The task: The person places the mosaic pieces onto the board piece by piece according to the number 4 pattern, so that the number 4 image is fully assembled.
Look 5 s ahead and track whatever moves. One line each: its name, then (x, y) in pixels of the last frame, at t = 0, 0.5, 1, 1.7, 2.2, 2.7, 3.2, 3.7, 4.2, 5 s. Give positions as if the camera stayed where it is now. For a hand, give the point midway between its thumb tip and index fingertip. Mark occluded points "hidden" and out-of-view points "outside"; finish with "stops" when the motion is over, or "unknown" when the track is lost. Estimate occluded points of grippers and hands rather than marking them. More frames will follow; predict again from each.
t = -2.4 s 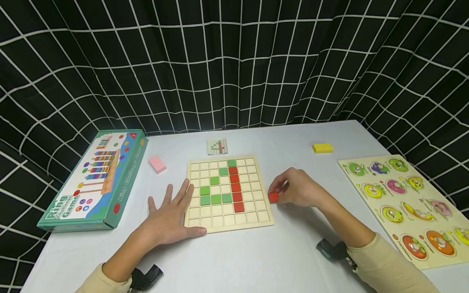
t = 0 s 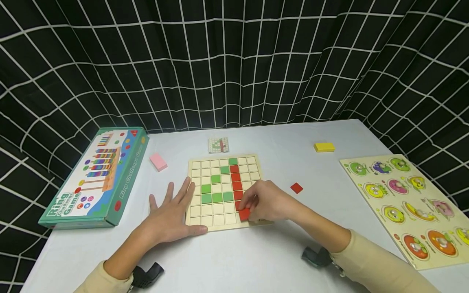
right hand: (253, 215) (252, 217) (253, 216) (252, 217) (261, 205) (279, 187) (290, 184) (299, 185) (302, 188) (302, 190)

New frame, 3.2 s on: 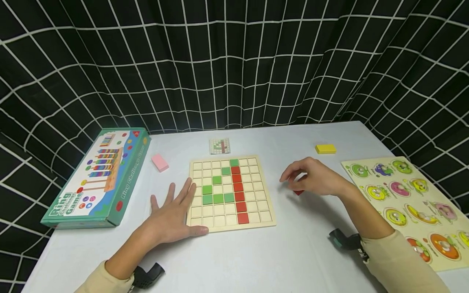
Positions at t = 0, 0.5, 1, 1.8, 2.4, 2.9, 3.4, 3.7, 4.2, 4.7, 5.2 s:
red square mosaic tile: (298, 191) (298, 191) (297, 190) (297, 189) (295, 188) (294, 186) (288, 188) (279, 188) (266, 190) (256, 193) (251, 195)
right hand: (291, 185) (300, 187) (304, 190) (303, 191) (302, 190) (301, 188) (294, 189) (286, 190) (273, 191) (263, 195) (259, 197)

